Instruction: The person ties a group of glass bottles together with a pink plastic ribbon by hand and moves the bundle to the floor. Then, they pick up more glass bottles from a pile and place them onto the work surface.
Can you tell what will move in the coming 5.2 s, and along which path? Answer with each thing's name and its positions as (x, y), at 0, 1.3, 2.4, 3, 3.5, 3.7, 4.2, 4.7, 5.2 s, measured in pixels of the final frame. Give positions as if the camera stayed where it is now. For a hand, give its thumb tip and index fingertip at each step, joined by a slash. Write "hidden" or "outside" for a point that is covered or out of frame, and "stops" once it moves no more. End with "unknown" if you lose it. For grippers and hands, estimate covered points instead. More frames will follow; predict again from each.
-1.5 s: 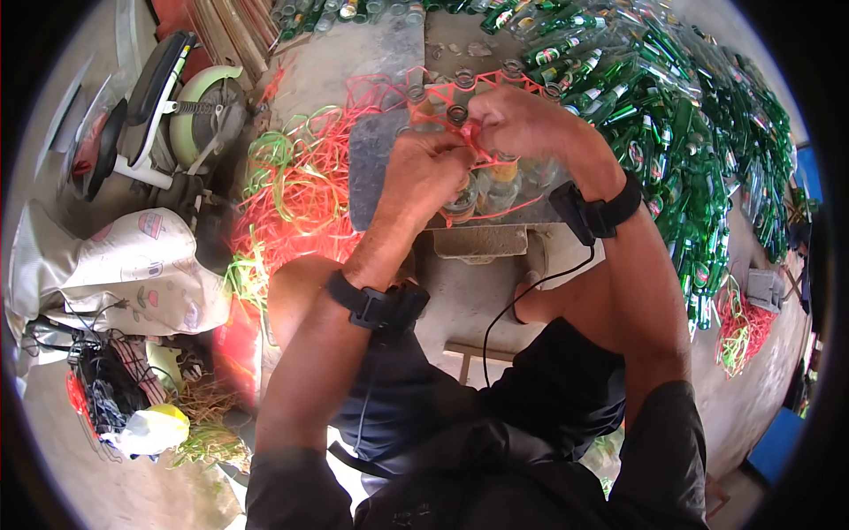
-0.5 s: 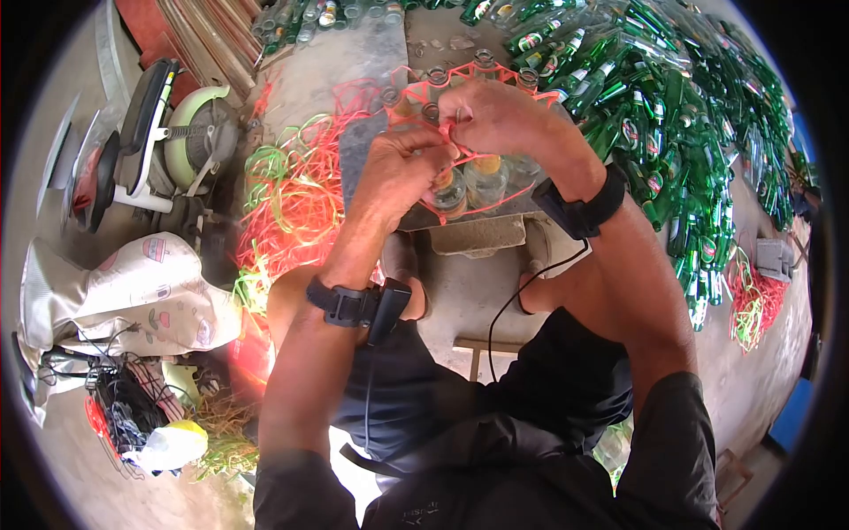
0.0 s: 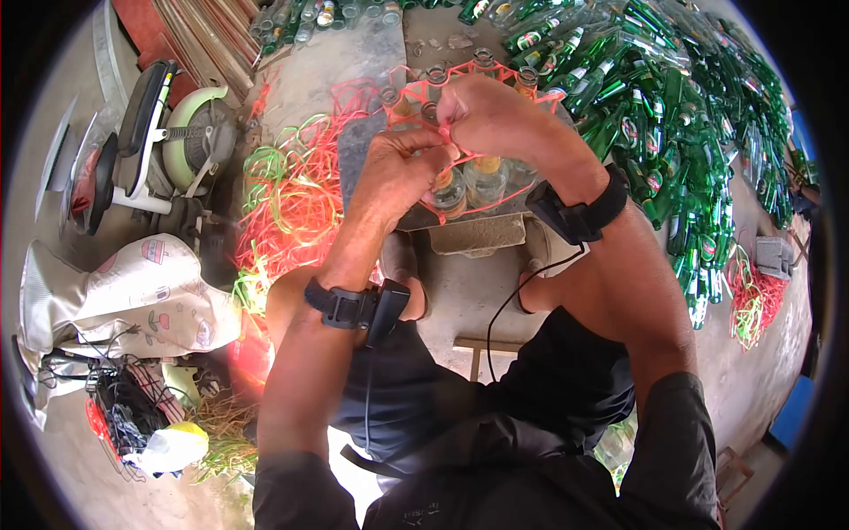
pink plastic ribbon: (446, 132) (449, 127) (453, 136) (452, 139) (449, 140) (448, 139) (455, 146) (461, 155) (466, 162)
left hand: (455, 150)/(455, 151) (441, 146)/(444, 136) (443, 139)/(454, 135) stops
right hand: (462, 131)/(451, 126) (461, 136)/(449, 114) (465, 143)/(466, 133) (463, 145)/(465, 141) (463, 145)/(471, 143) (464, 142)/(472, 140) (482, 165)/(479, 164) (476, 195)/(472, 193) (484, 210)/(475, 209)

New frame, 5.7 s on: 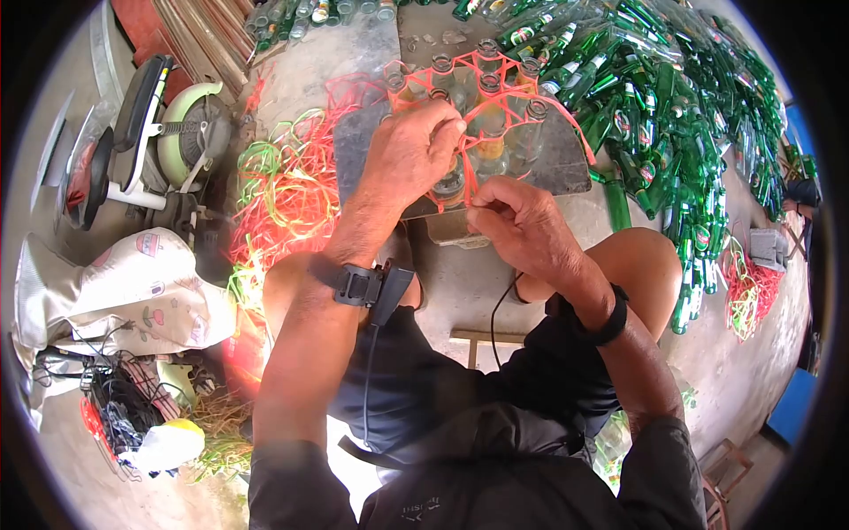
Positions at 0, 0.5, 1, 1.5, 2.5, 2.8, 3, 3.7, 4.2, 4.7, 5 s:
pink plastic ribbon: (466, 148) (464, 150) (465, 151) (465, 150) (469, 147) (469, 143) (467, 142) (444, 115) stops
left hand: (459, 126)/(453, 123) (453, 155)/(446, 135) (448, 151)/(442, 130) (450, 150)/(442, 130) (451, 148)/(445, 128) (449, 147)/(443, 127) (450, 149)/(442, 128) (441, 152)/(444, 116) (419, 116)/(408, 91) (424, 109)/(412, 92) (385, 148)/(380, 123)
right hand: (481, 216)/(480, 214) (479, 213)/(481, 215) (484, 226)/(487, 227) (484, 227)/(493, 231) (487, 230)/(495, 233) (482, 228)/(491, 231) (491, 230)/(494, 227) (691, 127)/(685, 126) (672, 334)/(682, 329) (663, 351)/(660, 350) (642, 372)/(638, 372)

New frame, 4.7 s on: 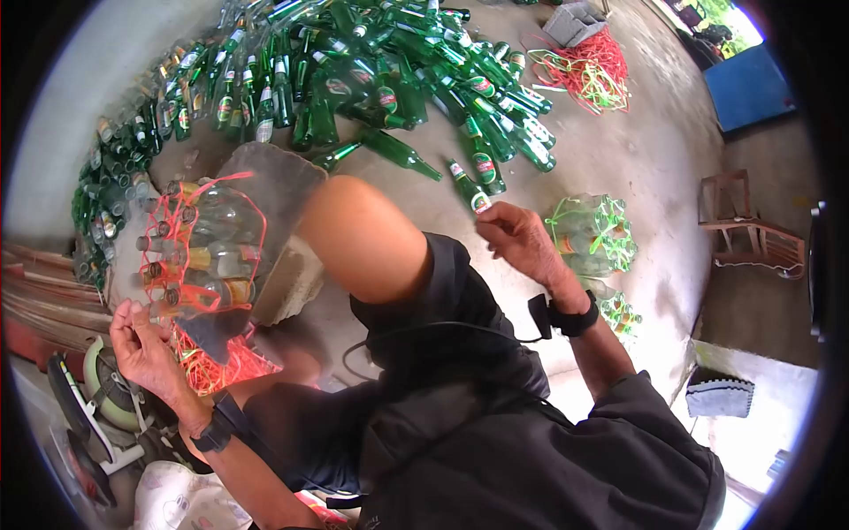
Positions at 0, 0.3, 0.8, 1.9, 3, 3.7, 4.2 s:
green beer bottle with label: hidden hidden hidden (458, 60) (433, 114) (428, 120) (426, 119)
left hand: (135, 308)/(129, 301) (119, 366)/(114, 355) (177, 387)/(176, 383) (179, 375)/(179, 377) (184, 381)/(180, 386) (182, 358)/(181, 366) (183, 340)/(178, 351)
right hand: (481, 228)/(481, 229) (522, 244)/(521, 246) (507, 155)/(515, 150) (447, 57)/(454, 49) (431, 90)/(440, 89) (456, 105)/(439, 92) (458, 48)/(462, 34)

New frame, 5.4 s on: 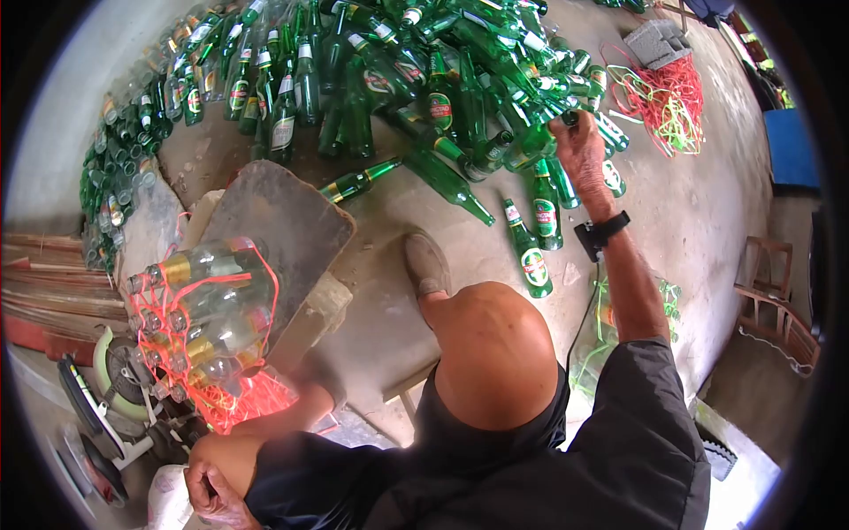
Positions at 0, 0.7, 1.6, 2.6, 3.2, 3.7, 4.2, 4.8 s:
green beer bottle with white neck label: (535, 140) (517, 152) stops
green beer bottle with red label: (545, 208) (545, 208) (549, 213) (420, 190) (401, 180) stops
plain green glass bottle: (447, 183) (447, 183) (447, 183) hidden hidden (449, 183) (451, 184) (430, 172)
right hand: (552, 121)/(568, 119) (525, 146)/(540, 136) (545, 176)/(560, 170) (419, 194)/(426, 170) (415, 192)/(420, 168) (480, 225)/(488, 215) (477, 209)/(488, 201) (436, 170)/(450, 161)

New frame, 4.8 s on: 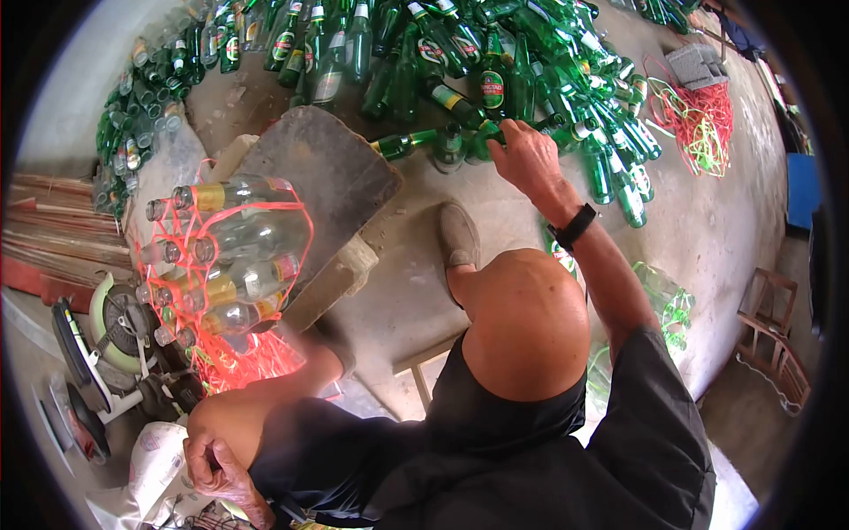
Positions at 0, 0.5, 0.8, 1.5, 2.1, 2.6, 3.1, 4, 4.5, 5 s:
green beer bottle with red and white label: (561, 252) (561, 252) (561, 252) (555, 237) (524, 175) (523, 167) (516, 170) stops
green glass bottle: (597, 172) (597, 172) (597, 172) (597, 172) (597, 172) (597, 172) (597, 172) (593, 167) (594, 192) (559, 177)
left hand: (213, 437)/(207, 434) (214, 439)/(206, 433) (212, 439)/(205, 433) (210, 431)/(207, 427) (214, 428)/(208, 424) (213, 422)/(203, 422) (220, 411)/(209, 406) (216, 416)/(211, 413) stops
right hand: (493, 141)/(507, 135) (481, 130)/(496, 119) (501, 155)/(509, 138) (541, 213)/(549, 205) (515, 175)/(534, 159) (516, 174)/(530, 153) (541, 194)/(550, 173) (589, 181)/(609, 171) (580, 203)/(599, 203) (538, 191)/(557, 177)

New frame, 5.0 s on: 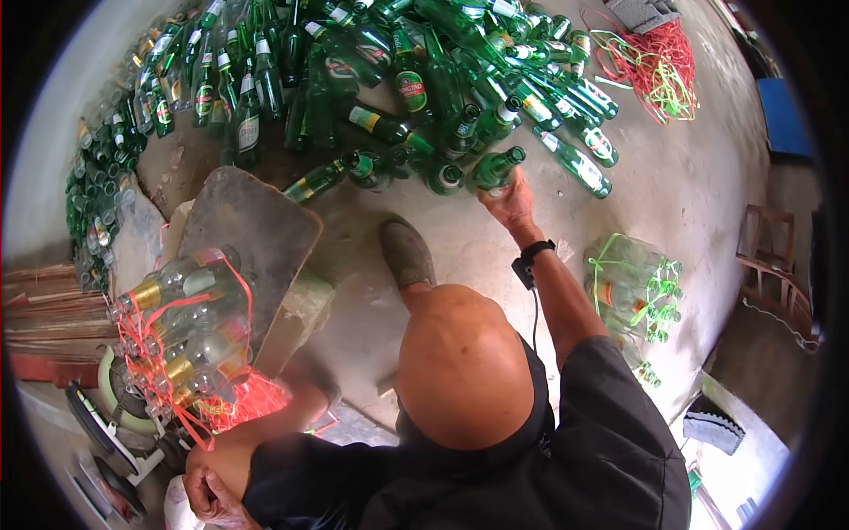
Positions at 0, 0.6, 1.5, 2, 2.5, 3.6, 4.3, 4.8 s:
green beer bottle with white neck label: (576, 163) (576, 163) (564, 180) (539, 156) (522, 151) stops
green beer bottle with red and white label: (596, 143) (596, 143) (596, 143) (596, 143) (596, 143) (586, 139) (580, 157) (558, 171)
left hand: (204, 470)/(203, 466) (207, 468)/(197, 460) (201, 467)/(198, 459) (201, 465)/(198, 457) (204, 447)/(201, 439) (202, 431)/(199, 423) (203, 452)/(200, 443) (208, 470)/(206, 470)
right hand: (478, 189)/(497, 167) (478, 187)/(489, 161) (564, 188)/(566, 164) (530, 168)/(552, 142) (513, 167)/(527, 141) (577, 143)/(589, 123) (573, 160)/(592, 145) (543, 177)/(567, 162)

